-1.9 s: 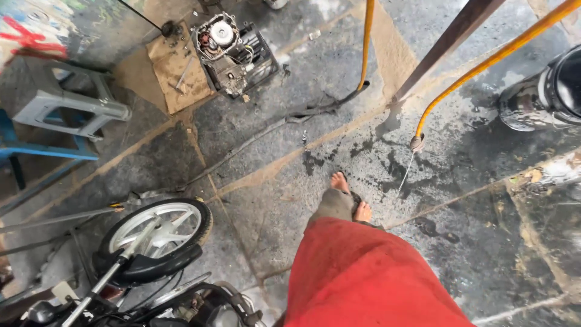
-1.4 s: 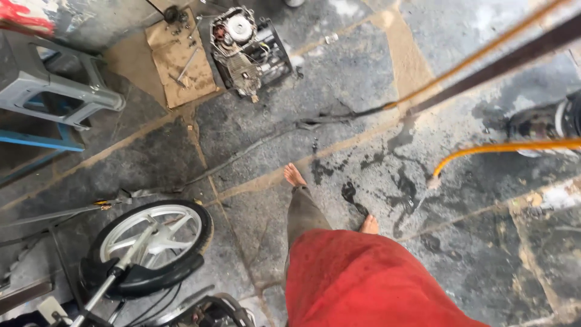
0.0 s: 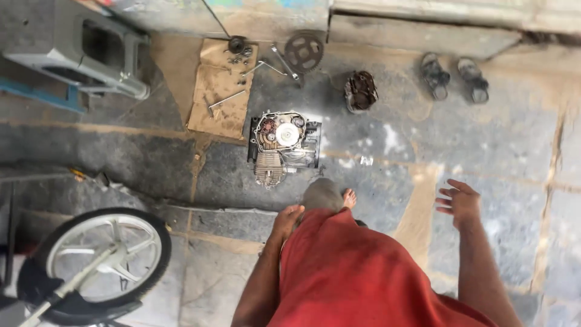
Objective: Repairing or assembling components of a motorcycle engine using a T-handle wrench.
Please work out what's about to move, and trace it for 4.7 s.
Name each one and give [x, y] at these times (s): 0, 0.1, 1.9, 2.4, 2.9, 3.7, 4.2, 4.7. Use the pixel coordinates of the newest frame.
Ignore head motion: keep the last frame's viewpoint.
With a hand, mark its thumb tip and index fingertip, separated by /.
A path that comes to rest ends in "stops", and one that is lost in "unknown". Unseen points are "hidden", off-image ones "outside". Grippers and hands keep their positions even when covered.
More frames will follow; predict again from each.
left hand: [301, 205]/[299, 205] [314, 196]/[316, 198] [340, 22]/[344, 46] outside outside [313, 56]/[314, 58] [301, 71]/[301, 75] [306, 46]/[299, 61]
right hand: [446, 191]/[443, 180] [467, 175]/[462, 163] unknown

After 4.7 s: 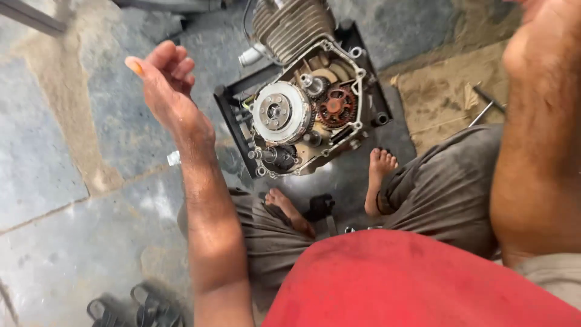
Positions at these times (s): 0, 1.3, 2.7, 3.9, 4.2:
motorcycle engine with open crankcase: [301, 95] [301, 95] [284, 96] [280, 99] [276, 98]
left hand: [139, 77]/[176, 57] [239, 164]/[261, 143] [237, 152]/[246, 148] [229, 152]/[240, 146] [206, 145]/[232, 137]

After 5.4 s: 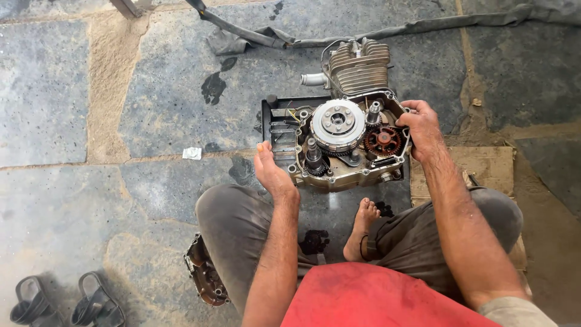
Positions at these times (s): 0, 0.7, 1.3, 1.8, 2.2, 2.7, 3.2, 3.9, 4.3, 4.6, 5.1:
motorcycle engine with open crankcase: [352, 123] [349, 115] [349, 115] [347, 112] [354, 118] [348, 118] [349, 110] [353, 106] [349, 106] [348, 109] [356, 102]
left hand: [260, 147]/[269, 142] [252, 111]/[264, 115] [260, 151]/[283, 151] [281, 162]/[302, 155] [293, 166]/[302, 161] [286, 167]/[298, 156] [274, 154]/[283, 148] [278, 145]/[280, 139] [269, 141]/[280, 133] [268, 144]/[279, 136] [263, 130]/[273, 127]
right hand: [399, 121]/[398, 106] [426, 91]/[431, 75] [416, 18]/[399, 36] [377, 35]/[360, 56] [389, 39]/[369, 59] [387, 41]/[374, 50] [404, 39]/[400, 49] [406, 43]/[394, 46] [399, 46]/[385, 50] [395, 47]/[389, 53] [433, 34]/[408, 43]

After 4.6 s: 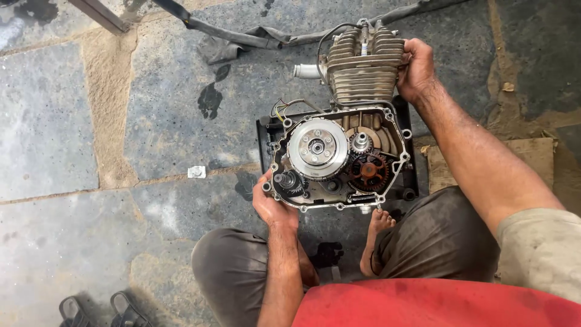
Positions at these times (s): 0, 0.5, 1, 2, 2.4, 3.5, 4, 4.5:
motorcycle engine with open crankcase: [343, 134] [350, 130] [346, 149] [328, 162] [327, 156] [356, 130] stops
left hand: [260, 178]/[272, 165] [253, 163]/[263, 157] [241, 144]/[255, 145] [237, 174]/[241, 155] [228, 173]/[235, 153] [231, 124]/[236, 127] unknown
right hand: [402, 40]/[394, 49] [446, 26]/[415, 39] [458, 59]/[435, 70] [394, 73]/[418, 55] [395, 78]/[410, 68] outside/[576, 34] outside outside

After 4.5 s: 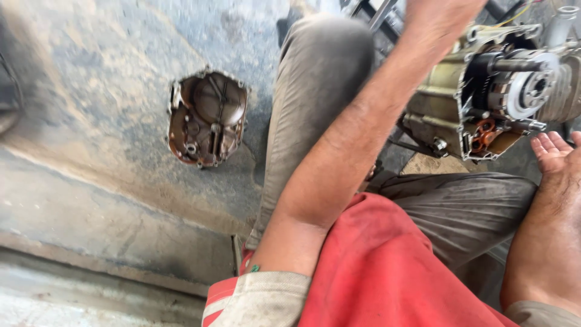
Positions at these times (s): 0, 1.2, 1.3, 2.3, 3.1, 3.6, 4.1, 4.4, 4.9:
steel T-handle wrench: hidden hidden [576, 240] [576, 240] [576, 240] [576, 240] [514, 272] [508, 247] [538, 250]
left hand: outside [433, 17]/[394, 21] [432, 22]/[402, 31] [470, 11]/[429, 4] [511, 33]/[481, 23] [557, 92]/[524, 78] [427, 41]/[409, 28] [500, 66]/[468, 45] [540, 75]/[512, 52]
right hand: [580, 135]/[562, 132] outside outside outside [579, 107]/[579, 106] [415, 253]/[415, 255] [395, 225]/[402, 229] [396, 213]/[401, 219] [417, 221]/[417, 227]

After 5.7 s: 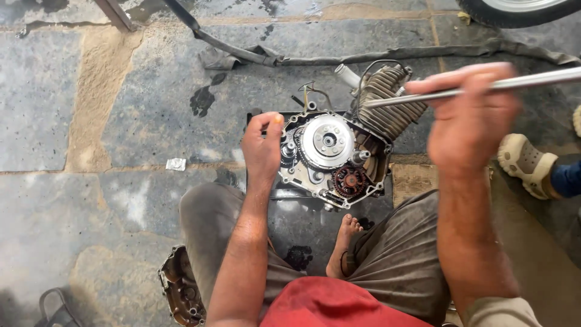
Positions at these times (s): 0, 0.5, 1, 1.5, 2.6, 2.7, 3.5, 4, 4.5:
steel T-handle wrench: [495, 86] [406, 68] [396, 70] [391, 69] [412, 113] [411, 116] [397, 95] [389, 105] [364, 84]
left hand: [274, 118]/[274, 117] [286, 121]/[282, 116] [299, 120]/[299, 108] [335, 135]/[345, 126] [348, 148]/[348, 139] [348, 149]/[347, 139] [345, 145]/[347, 137] [346, 144]/[349, 133] [347, 144]/[333, 129]
right hand: [485, 81]/[459, 88] [347, 90]/[343, 103] [343, 91]/[343, 102] [338, 107]/[333, 98] [485, 62]/[409, 64] [451, 62]/[397, 52] [468, 94]/[445, 58] [440, 65]/[390, 88] [355, 96]/[364, 77]

